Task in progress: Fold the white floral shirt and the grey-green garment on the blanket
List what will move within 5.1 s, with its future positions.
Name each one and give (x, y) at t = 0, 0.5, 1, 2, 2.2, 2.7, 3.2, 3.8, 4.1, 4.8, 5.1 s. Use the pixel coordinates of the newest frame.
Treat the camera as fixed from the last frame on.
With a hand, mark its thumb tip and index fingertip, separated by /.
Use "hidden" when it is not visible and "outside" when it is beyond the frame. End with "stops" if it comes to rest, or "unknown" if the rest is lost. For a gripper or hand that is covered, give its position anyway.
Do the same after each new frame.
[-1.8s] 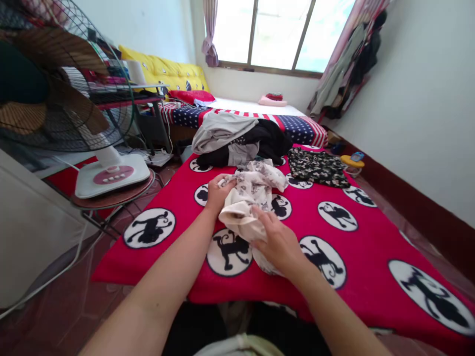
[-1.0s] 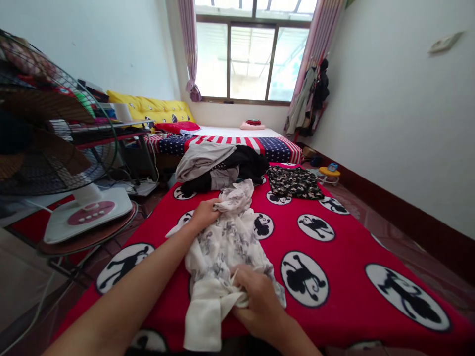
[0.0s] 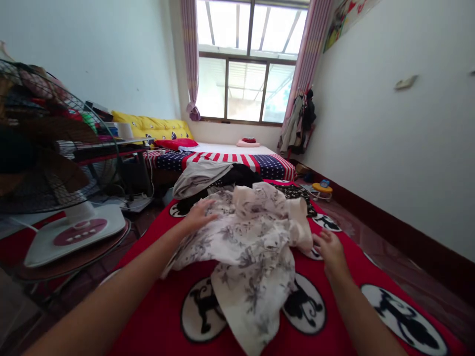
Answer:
white floral shirt: (249, 247) (238, 235) (220, 264) (216, 268) (222, 270) (229, 268) (228, 275) (232, 272) (235, 265) stops
right hand: (310, 225)/(314, 222) (260, 272)/(260, 247) (269, 281)/(267, 286) (279, 257)/(276, 258) (288, 250)/(296, 237) (312, 265)/(301, 253) (338, 278)/(324, 270) (266, 230)/(261, 214) (260, 208)/(258, 203) (287, 215)/(291, 216) (287, 215)/(289, 212)

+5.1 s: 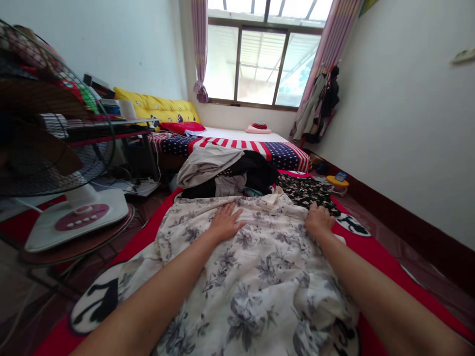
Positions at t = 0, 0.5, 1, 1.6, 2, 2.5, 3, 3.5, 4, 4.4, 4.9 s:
white floral shirt: (245, 269) (241, 274) (241, 273) (239, 273) (239, 271) (238, 276) (242, 276) (250, 264) (244, 243) (247, 240) (246, 239)
left hand: (245, 224)/(243, 212) (192, 211)/(185, 201) (188, 195)/(186, 188) (225, 238)/(226, 221) (203, 233)/(204, 218) (177, 336)/(188, 315) (134, 350)/(163, 339) (133, 282)/(150, 269) (158, 208)/(159, 205) (192, 237)/(194, 227) (199, 250)/(202, 243)
right hand: (305, 217)/(308, 212) (270, 224)/(268, 223) (270, 224)/(268, 223) (273, 227)/(273, 217) (322, 242)/(323, 231) outside/(358, 341) outside (375, 320)/(362, 314) (348, 252)/(339, 248) (336, 277)/(337, 262) (366, 271)/(367, 274)

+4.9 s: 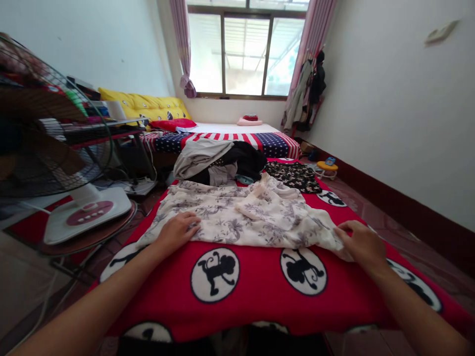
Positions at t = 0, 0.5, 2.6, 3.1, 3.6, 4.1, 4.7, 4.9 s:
white floral shirt: (237, 215) (243, 213) (233, 245) (233, 247) (235, 243) (234, 238) (238, 234) (243, 235)
left hand: (198, 227)/(200, 223) (186, 203)/(190, 195) (114, 297)/(129, 294) (183, 222)/(187, 211) (210, 197)/(209, 186) (209, 180)/(209, 179) (237, 215)/(240, 204) (230, 214)/(231, 202)
right hand: (334, 228)/(336, 231) (284, 213)/(283, 208) (332, 295)/(321, 285) (274, 226)/(279, 226) (264, 200)/(267, 190) (266, 180)/(267, 180) (257, 206)/(254, 206) (259, 245)/(258, 252)

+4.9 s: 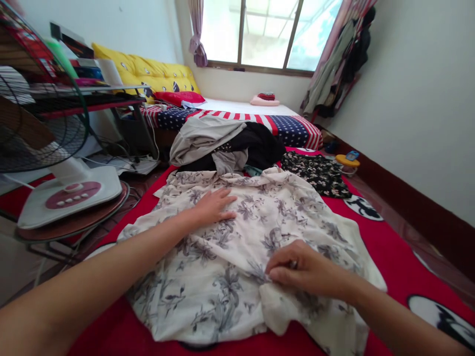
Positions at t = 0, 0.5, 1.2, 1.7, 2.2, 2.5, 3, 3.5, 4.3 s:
white floral shirt: (249, 247) (245, 247) (249, 239) (249, 237) (256, 240) (253, 255) (258, 242) (257, 249) (250, 252)
left hand: (234, 215)/(237, 199) (229, 194)/(228, 193) (229, 169)/(229, 170) (234, 206)/(236, 195) (172, 301)/(181, 302) (169, 265)/(163, 272) (177, 180)/(179, 178) (154, 240)/(158, 247) (141, 226)/(148, 224)
right hand: (272, 273)/(269, 280) (279, 196)/(286, 187) (291, 179)/(288, 177) (273, 194)/(276, 186) (244, 303)/(247, 311) (207, 327)/(207, 313) (195, 347)/(197, 334) (192, 337)/(189, 327) (192, 337)/(195, 334)

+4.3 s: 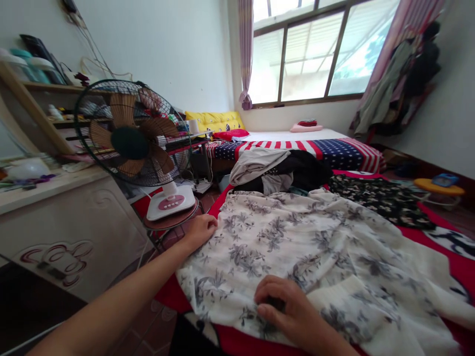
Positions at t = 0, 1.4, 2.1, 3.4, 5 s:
white floral shirt: (301, 259) (278, 252) (277, 255) (267, 251) (279, 255)
left hand: (213, 225)/(217, 225) (297, 230)/(292, 216) (299, 218)/(292, 206) (294, 248)/(296, 234) (239, 322)/(261, 313)
right hand: (258, 307)/(258, 308) outside (375, 222)/(374, 225) (454, 304)/(410, 272) (450, 353)/(417, 317)

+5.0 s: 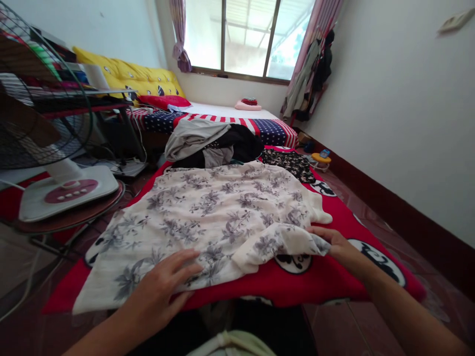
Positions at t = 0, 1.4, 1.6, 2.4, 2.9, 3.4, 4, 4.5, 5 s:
white floral shirt: (219, 220) (229, 208) (222, 199) (219, 199) (220, 199) (225, 195) (232, 194) (229, 196) (235, 200)
left hand: (184, 286)/(204, 270) (112, 238)/(117, 237) (135, 198)/(136, 199) (232, 226)/(245, 219) (251, 209)/(253, 210) (283, 202)/(287, 200) (279, 182)/(280, 183) (276, 211)/(282, 202) (236, 218)/(237, 198)
right hand: (309, 245)/(299, 233) (320, 191)/(322, 186) unknown

